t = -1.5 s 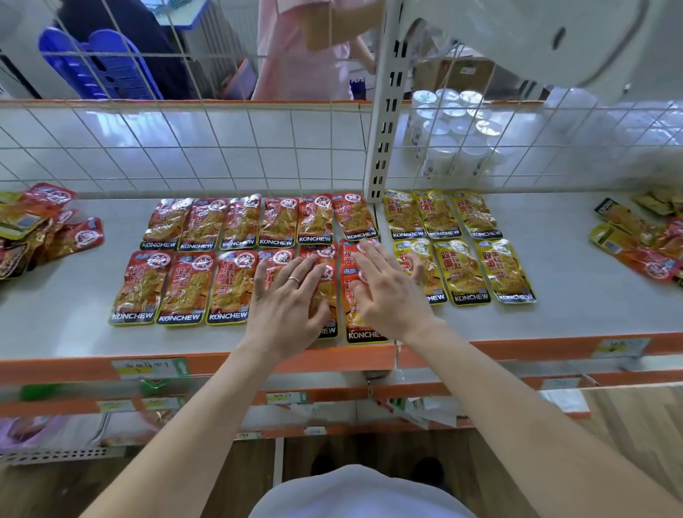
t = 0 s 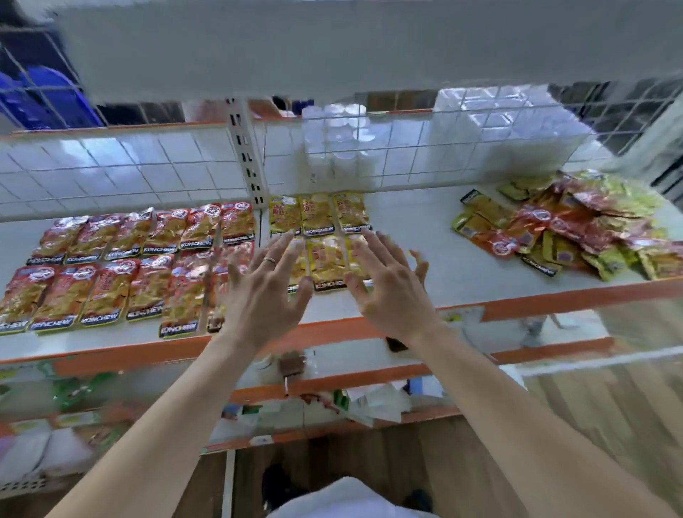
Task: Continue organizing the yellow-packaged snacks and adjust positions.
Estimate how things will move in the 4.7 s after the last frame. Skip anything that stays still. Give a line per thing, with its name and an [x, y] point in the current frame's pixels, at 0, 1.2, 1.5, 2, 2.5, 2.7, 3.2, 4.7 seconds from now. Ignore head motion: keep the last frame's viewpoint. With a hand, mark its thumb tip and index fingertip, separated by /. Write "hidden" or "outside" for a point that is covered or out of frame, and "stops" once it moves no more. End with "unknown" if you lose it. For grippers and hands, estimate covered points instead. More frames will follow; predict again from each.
red KONCHEW snack packet: [662, 260] [662, 260] [662, 260] [650, 266] [656, 258] outside [622, 238] [351, 266]
yellow KONCHEW snack packet: hidden hidden hidden [632, 251] [638, 244] [650, 246] [559, 248] [290, 289]
left hand: [310, 276]/[300, 247] [560, 262]/[545, 231] [578, 268]/[564, 240] [649, 268]/[615, 250] [607, 263]/[614, 267] [627, 240]/[616, 249] [557, 257]/[540, 242] [284, 285]/[266, 282]
right hand: [347, 274]/[352, 237] [598, 274]/[614, 244] [622, 271]/[630, 246] outside outside outside [678, 172]/[645, 202] [351, 256]/[353, 247]

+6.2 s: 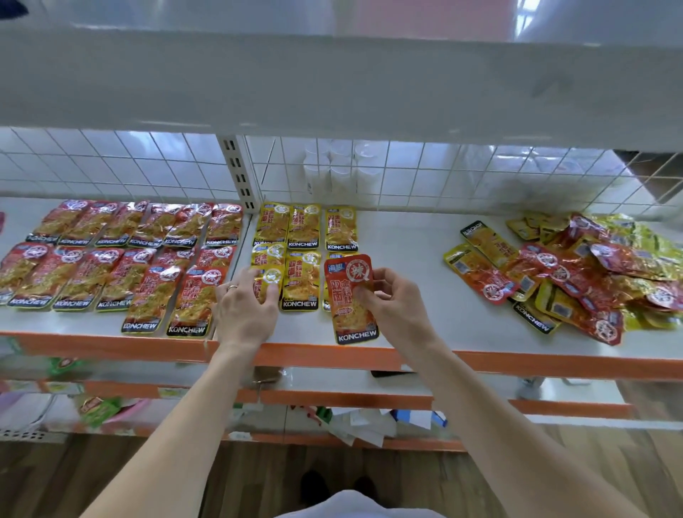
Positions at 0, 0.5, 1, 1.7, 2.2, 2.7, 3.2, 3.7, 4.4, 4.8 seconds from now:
red KONCHEW snack packet: [350, 298] [298, 312] [153, 330] [86, 290] [110, 296] [116, 293] stops
yellow KONCHEW snack packet: [267, 283] [260, 298] stops
left hand: [272, 283]/[256, 270] [241, 322]/[227, 294] [69, 359]/[57, 322] [26, 321]/[34, 285] [66, 306]/[85, 273] [118, 293]/[136, 260] [116, 292]/[138, 269] [123, 296]/[132, 265] [186, 342]/[207, 288] [410, 425]/[426, 343]
right hand: [352, 285]/[357, 278] [301, 299]/[300, 288] [157, 320]/[166, 310] [95, 277]/[103, 274] [117, 281]/[134, 282] [148, 290]/[165, 267] [145, 296]/[159, 271] [143, 293]/[157, 267] [240, 345]/[282, 302] [503, 452]/[564, 404]

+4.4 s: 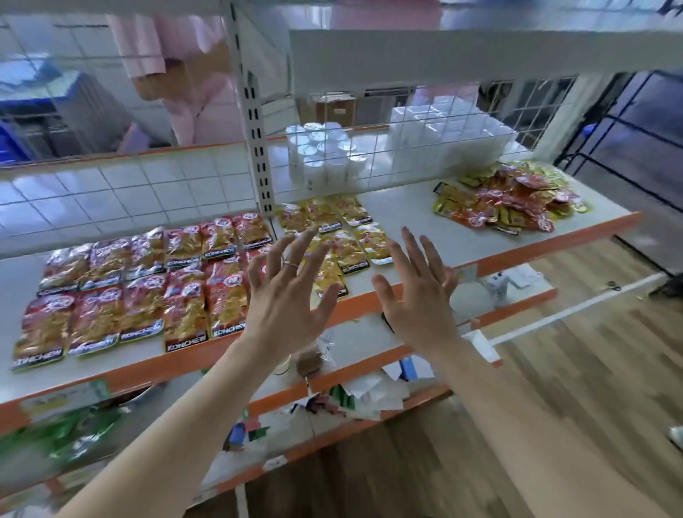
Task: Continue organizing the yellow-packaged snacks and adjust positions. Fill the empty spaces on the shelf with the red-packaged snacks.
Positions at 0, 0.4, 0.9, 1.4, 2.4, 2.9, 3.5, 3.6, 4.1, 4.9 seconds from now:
red KONCHEW snack packet: [537, 183] [537, 183] [537, 183] [537, 183] [537, 183] [534, 184] [568, 147] [576, 141] [535, 161] [450, 250]
red KONCHEW snack packet: hidden hidden hidden [504, 190] [504, 190] [492, 193] [539, 165] [543, 160] [525, 186] [421, 304]
left hand: [336, 285]/[325, 248] [516, 267]/[498, 226] [594, 282]/[578, 242] [565, 230]/[545, 206] [532, 210]/[518, 192] [529, 201]/[515, 190] [540, 172]/[533, 176] [549, 158]/[539, 163] [535, 191]/[540, 186] [438, 296]/[418, 291]
right hand: [376, 275]/[385, 241] [564, 263]/[577, 229] [647, 268]/[643, 239] [592, 234]/[596, 210] [551, 205]/[549, 181] [545, 193]/[535, 174] [588, 150]/[575, 147] [596, 143]/[584, 141] [543, 156]/[543, 149] [458, 244]/[454, 238]

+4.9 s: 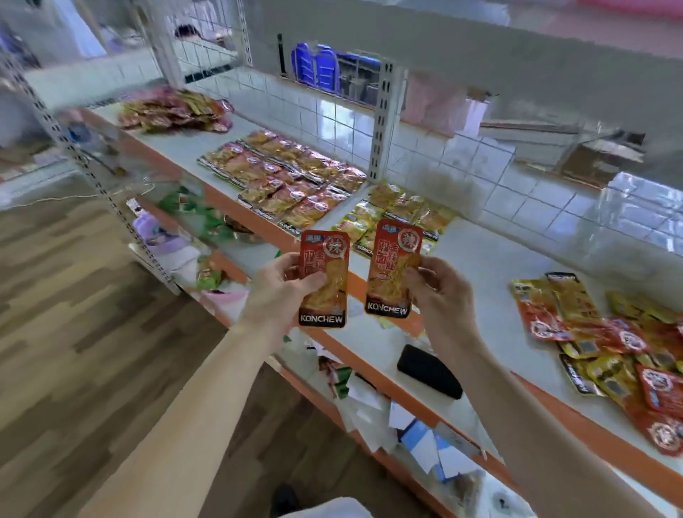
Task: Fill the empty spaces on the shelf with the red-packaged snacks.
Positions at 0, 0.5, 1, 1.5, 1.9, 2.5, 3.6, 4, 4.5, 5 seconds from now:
red KONCHEW snack packet: [393, 268] [255, 239] [220, 204] [231, 163] [247, 162] [245, 176] [245, 185] [248, 179] stops
red KONCHEW snack packet: [323, 278] [190, 242] [173, 211] [191, 171] [212, 160] [226, 163] [230, 176] stops
left hand: [327, 275]/[322, 260] [185, 233]/[184, 224] [170, 198]/[167, 190] [189, 159]/[188, 151] [209, 148]/[208, 139] [227, 160]/[235, 133] [224, 168]/[230, 159] [220, 180]/[232, 169] [219, 175]/[230, 169] [170, 128]/[175, 114]
right hand: [407, 271]/[405, 261] [264, 239]/[263, 232] [227, 203]/[225, 197] [231, 157]/[239, 159] [247, 158]/[255, 158] [243, 172]/[253, 173] [243, 180]/[259, 179] [227, 183]/[245, 174] [225, 180]/[243, 173] [189, 132]/[202, 120]

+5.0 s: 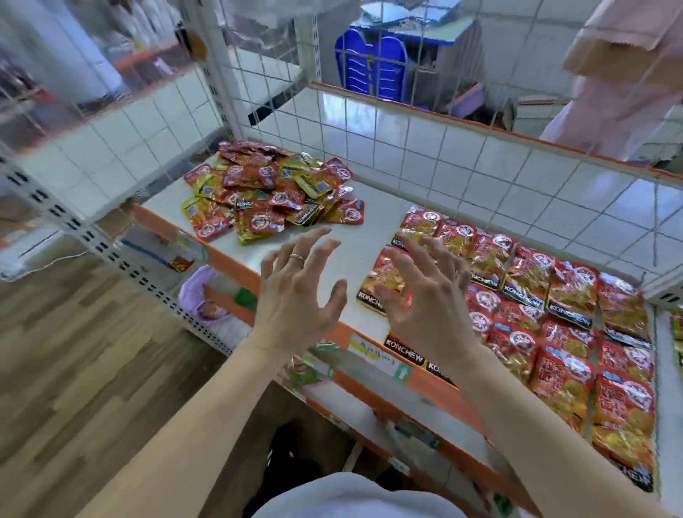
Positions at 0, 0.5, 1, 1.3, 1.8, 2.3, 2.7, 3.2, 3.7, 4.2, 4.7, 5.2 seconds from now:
red KONCHEW snack packet: hidden hidden hidden hidden hidden hidden [174, 161] [198, 182] [239, 236] [314, 305] [373, 343] [366, 292]
red KONCHEW snack packet: [286, 190] [286, 190] [285, 183] [285, 178] [284, 171] [280, 190] [279, 188] [297, 212] [330, 257] [413, 330] [469, 393] [439, 332]
left hand: [342, 282]/[335, 246] [251, 241]/[241, 210] [196, 201]/[190, 177] [195, 181]/[189, 162] [252, 179]/[256, 152] [240, 204]/[241, 176] [183, 156]/[182, 178] [206, 181]/[207, 179] [247, 229]/[240, 231] [318, 297]/[331, 287] [383, 343]/[379, 320] [369, 288]/[365, 280]
right hand: [377, 286]/[385, 250] [289, 240]/[304, 206] [233, 203]/[248, 175] [226, 189]/[237, 162] [276, 171]/[288, 149] [261, 196]/[291, 170] [269, 200]/[278, 189] [295, 200]/[300, 199] [313, 244]/[340, 255] [419, 326]/[420, 335] [456, 390]/[472, 377] [438, 322]/[444, 317]

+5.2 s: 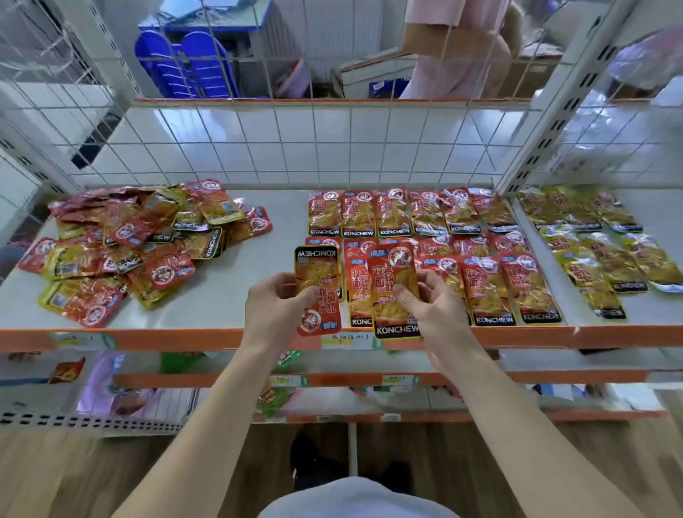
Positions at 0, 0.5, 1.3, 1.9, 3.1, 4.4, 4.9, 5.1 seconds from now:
red KONCHEW snack packet: [318, 289] [323, 286] [330, 268] [322, 283] [320, 298] stops
red KONCHEW snack packet: [394, 290] [382, 281] [400, 281] [388, 280] [313, 219] [282, 207] [268, 195] [273, 195]
left hand: [318, 284]/[310, 279] [326, 280]/[316, 277] [322, 279]/[310, 263] [313, 266]/[308, 264] [271, 243]/[267, 220] [249, 229]/[254, 217] [235, 239]/[238, 215] [200, 231]/[194, 212]
right hand: [391, 283]/[393, 277] [388, 271]/[396, 262] [401, 274]/[403, 266] [389, 271]/[393, 264] [319, 214]/[322, 210] [281, 220]/[285, 199] [259, 212]/[263, 194] [220, 210]/[232, 193]

